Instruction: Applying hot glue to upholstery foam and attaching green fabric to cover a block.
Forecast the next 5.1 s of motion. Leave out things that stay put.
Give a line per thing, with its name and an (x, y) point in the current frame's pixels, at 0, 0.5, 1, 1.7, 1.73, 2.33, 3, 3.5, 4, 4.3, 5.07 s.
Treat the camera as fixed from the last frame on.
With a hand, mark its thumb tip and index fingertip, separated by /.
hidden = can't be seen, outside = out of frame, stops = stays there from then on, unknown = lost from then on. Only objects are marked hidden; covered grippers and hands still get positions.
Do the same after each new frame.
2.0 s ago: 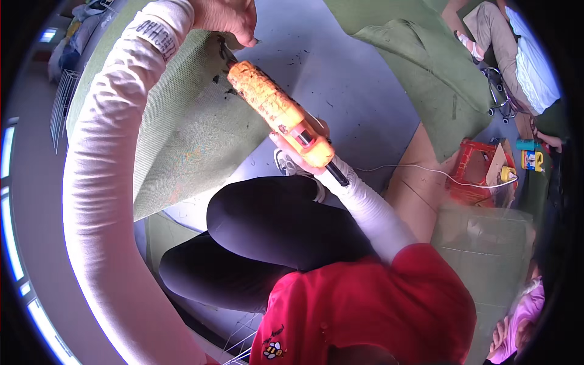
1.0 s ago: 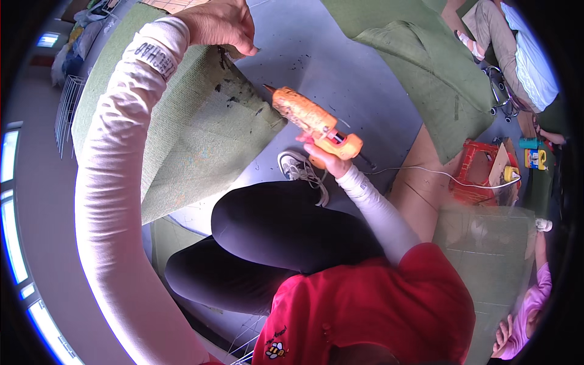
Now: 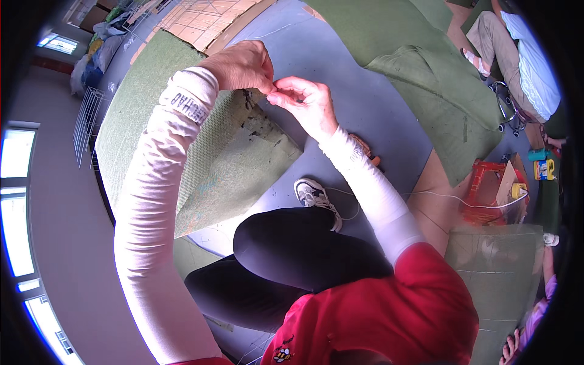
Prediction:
green fabric cover sheet: (141, 105) (148, 124) (145, 129) (143, 134) (143, 133) (147, 127) (149, 126) (147, 124) stops
left hand: (272, 93)/(262, 82) (228, 110)/(222, 70) (228, 105)/(222, 70) (228, 104)/(223, 70) (228, 104)/(223, 69) (235, 102)/(222, 69) (229, 105)/(222, 70) stops
right hand: (269, 98)/(271, 89) (269, 101)/(277, 96) (256, 107)/(260, 105) (243, 110)/(240, 106) (243, 110)/(240, 106) (248, 123)/(241, 109) (248, 112)/(259, 87) (236, 99)/(244, 89) (243, 93)/(246, 91) (243, 89)/(250, 88) (243, 103)/(243, 90)

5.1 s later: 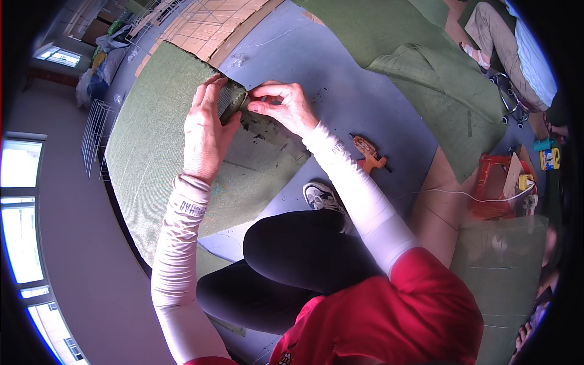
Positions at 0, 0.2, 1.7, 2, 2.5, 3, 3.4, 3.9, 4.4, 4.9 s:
orange hot glue gun: (369, 153) (369, 153) (379, 151) (368, 144) (295, 158) (282, 158) (276, 161) (275, 160) (274, 158) (285, 156)
green fabric cover sheet: (155, 132) (156, 130) (152, 117) (145, 124) (148, 132) (144, 141) (142, 140) (142, 136) (142, 137) (169, 152)
left hand: (234, 113)/(226, 79) (235, 113)/(228, 79) (224, 108)/(224, 78) (227, 101)/(225, 71) (229, 92)/(226, 81) (233, 89)/(228, 80) (234, 88)/(226, 73) (236, 83)/(225, 67) (232, 86)/(219, 76) (223, 176)/(240, 181)
right hand: (250, 110)/(249, 97) (258, 111)/(254, 96) (372, 164)/(376, 160) (365, 179)/(359, 150) (303, 187)/(309, 161) (294, 181)/(299, 159) (288, 184)/(294, 164) (282, 185)/(292, 162) (280, 184)/(289, 162) (289, 187)/(298, 162)

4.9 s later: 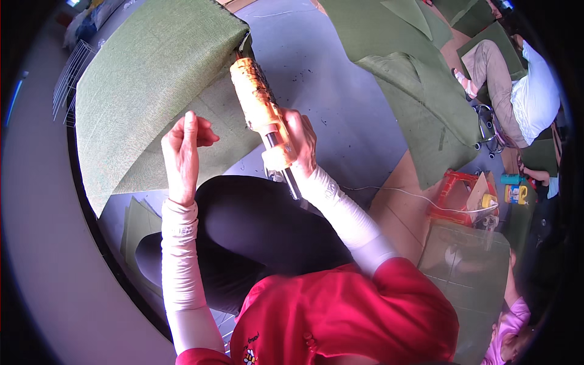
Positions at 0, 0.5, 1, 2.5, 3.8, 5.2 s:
orange hot glue gun: (261, 111) (268, 106) (270, 108) (292, 100) (277, 102) (280, 97)
green fabric cover sheet: (146, 78) (146, 74) (143, 75) (152, 68) (157, 69) (152, 70)
left hand: (194, 114)/(209, 125) (235, 85)/(237, 76) (238, 72)/(249, 68) (220, 69)/(225, 65) (219, 72)/(225, 67) (213, 70)/(218, 66)
right hand: (260, 141)/(275, 117) (269, 124)/(273, 112) (269, 129)/(278, 111) (286, 117)/(284, 112) (277, 117)/(267, 117) (278, 113)/(271, 114)

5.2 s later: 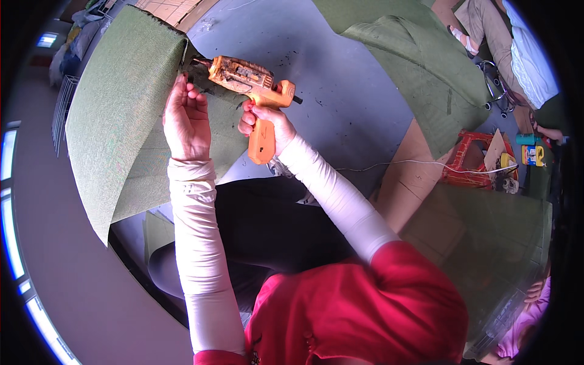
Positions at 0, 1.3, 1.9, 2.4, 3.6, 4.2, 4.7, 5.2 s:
orange hot glue gun: (254, 89) (268, 39) (311, 65) (299, 62) (281, 68) (322, 74) (325, 31) (114, 154)
green fabric cover sheet: (120, 99) (121, 104) (118, 106) (116, 112) (109, 118) (116, 119) (121, 118) (117, 104)
left hand: (177, 81)/(183, 75) (180, 86)/(183, 78) (183, 83)/(186, 80) (188, 75)/(189, 81) (180, 72)/(183, 79) (185, 72)/(189, 81) (194, 62)/(187, 75) unknown
right hand: (254, 107)/(249, 109) (277, 53)/(270, 52) (325, 83)/(310, 82) (312, 81)/(302, 79) (292, 84)/(284, 81) (339, 94)/(326, 92) (350, 62)/(324, 54) (148, 192)/(138, 162)

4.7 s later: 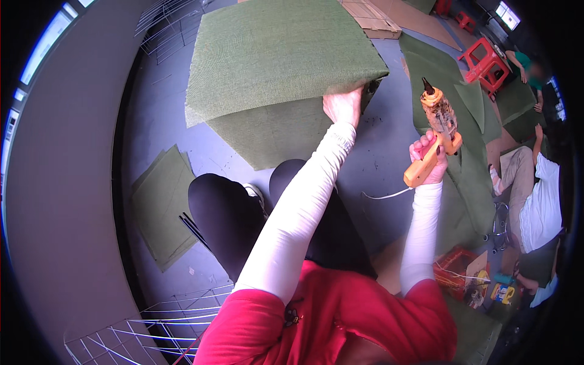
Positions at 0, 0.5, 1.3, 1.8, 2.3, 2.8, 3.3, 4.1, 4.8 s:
orange hot glue gun: (440, 126) (340, 87) (182, 155) (171, 166) (172, 169) stops
green fabric cover sheet: (278, 59) (283, 49) (290, 33) (290, 28) (288, 26) (289, 27) (289, 25) (290, 25) (285, 28)
right hand: (443, 148)/(430, 136) (369, 121)/(344, 101) (272, 126)/(255, 105) stops

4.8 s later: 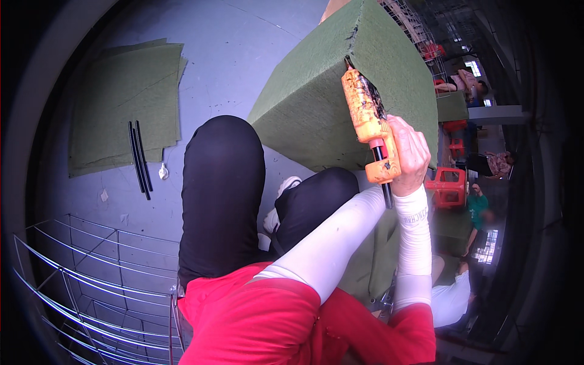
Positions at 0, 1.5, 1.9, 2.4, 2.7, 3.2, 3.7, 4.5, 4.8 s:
orange hot glue gun: (370, 120) (323, 230) (323, 228) (353, 235) stops
green fabric cover sheet: (398, 69) (407, 101) (408, 100) (406, 99) (403, 98) (404, 98) (397, 93) (394, 86) (392, 81)
left hand: (400, 153)/(391, 153) (398, 144)/(392, 146) (400, 142)/(395, 143) (401, 145)/(394, 147) (399, 145)/(393, 145) (398, 167)/(386, 170) (331, 64)/(314, 70) (323, 64)/(307, 65) (312, 63)/(303, 68)
right hand: (383, 139)/(392, 119) (320, 229)/(314, 224) (313, 229)/(311, 236) (408, 155)/(416, 150) (408, 153)/(416, 151) (408, 152)/(417, 151) (410, 153)/(416, 154) stops

